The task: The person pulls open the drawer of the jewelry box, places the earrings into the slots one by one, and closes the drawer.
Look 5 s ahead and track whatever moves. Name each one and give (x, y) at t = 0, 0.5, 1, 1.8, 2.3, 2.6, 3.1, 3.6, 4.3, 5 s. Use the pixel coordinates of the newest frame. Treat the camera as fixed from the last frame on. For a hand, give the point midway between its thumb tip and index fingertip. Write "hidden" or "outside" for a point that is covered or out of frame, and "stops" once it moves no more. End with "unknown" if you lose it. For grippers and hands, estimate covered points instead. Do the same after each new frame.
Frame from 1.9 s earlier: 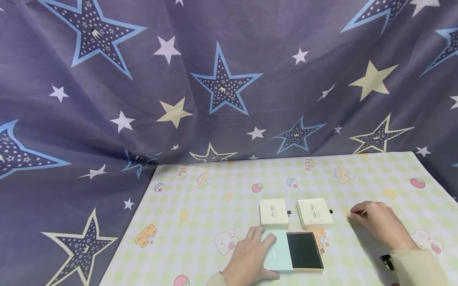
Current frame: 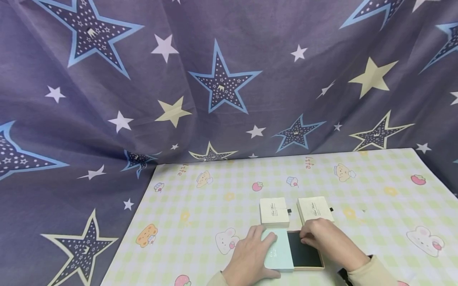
small silver star earring: (364, 211) (364, 211) (364, 211) (364, 211) (364, 211) (364, 211) (364, 211) hidden hidden (353, 215)
right hand: (294, 242) (289, 241) (287, 242) (284, 240) (286, 238) (287, 237) (308, 220) (336, 212) (350, 212) (347, 213)

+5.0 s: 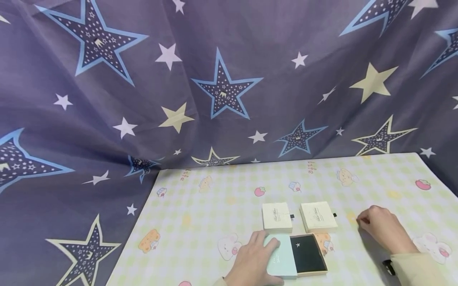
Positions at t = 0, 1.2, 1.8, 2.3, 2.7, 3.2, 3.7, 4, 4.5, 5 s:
small silver star earring: (357, 220) (329, 230) (315, 234) (306, 248) hidden hidden hidden hidden hidden hidden
right hand: (351, 218) (323, 229) (309, 237) (300, 249) (299, 257) (297, 262) (300, 258) stops

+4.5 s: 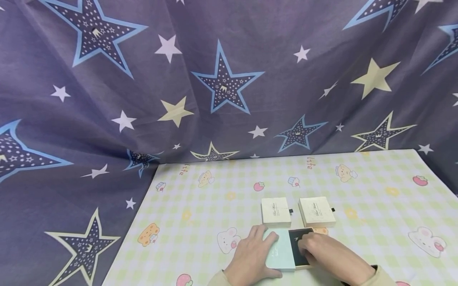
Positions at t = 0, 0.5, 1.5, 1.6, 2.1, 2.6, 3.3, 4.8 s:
mint green drawer jewelry box: (288, 249) (289, 249) (290, 250) (290, 250) (290, 249) (290, 250) (281, 250) (274, 246)
right hand: (300, 254) (301, 253) (298, 253) (298, 249) (312, 236) (311, 245) (288, 248) (274, 245)

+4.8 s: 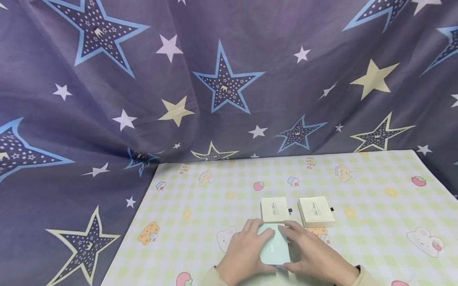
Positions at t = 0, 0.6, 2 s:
mint green drawer jewelry box: (273, 245) (248, 219) (234, 219)
left hand: (270, 249) (245, 223) (232, 219)
right hand: (273, 244) (249, 218) (234, 218)

